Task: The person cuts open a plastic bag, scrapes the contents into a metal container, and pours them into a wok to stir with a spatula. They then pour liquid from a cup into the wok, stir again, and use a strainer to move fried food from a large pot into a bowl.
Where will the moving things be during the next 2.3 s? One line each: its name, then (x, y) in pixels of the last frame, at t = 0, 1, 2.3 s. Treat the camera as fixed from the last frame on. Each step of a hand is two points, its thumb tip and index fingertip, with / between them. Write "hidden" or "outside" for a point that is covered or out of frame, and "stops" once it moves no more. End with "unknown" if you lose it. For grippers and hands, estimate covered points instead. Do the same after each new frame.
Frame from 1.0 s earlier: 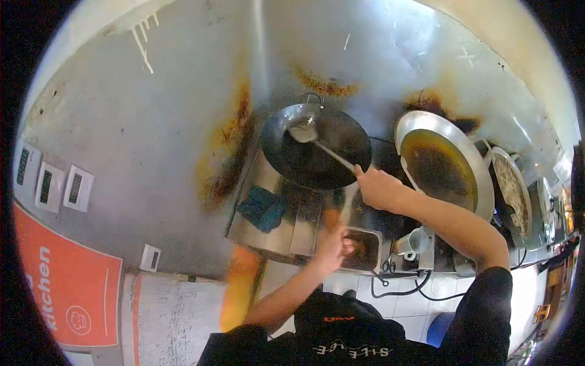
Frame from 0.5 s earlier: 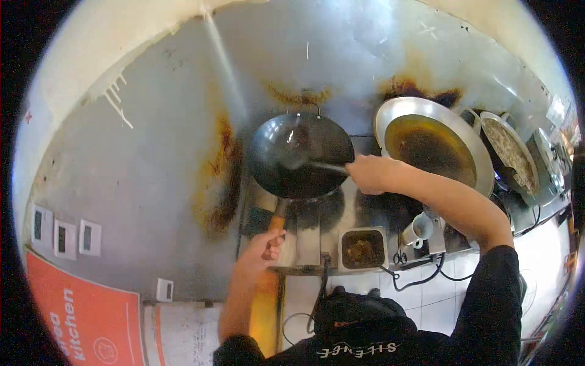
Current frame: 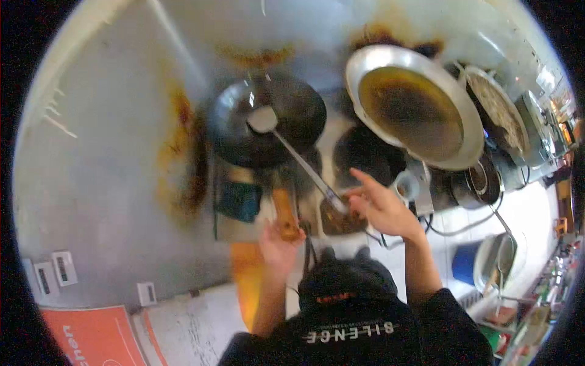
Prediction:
black-handled scissors: (383, 216) (383, 216) (359, 209)
left hand: (270, 220)/(285, 217) (330, 238)/(329, 239) (327, 237)/(327, 238)
right hand: (356, 202)/(356, 176) (343, 228)/(342, 225) (355, 210)/(353, 216)

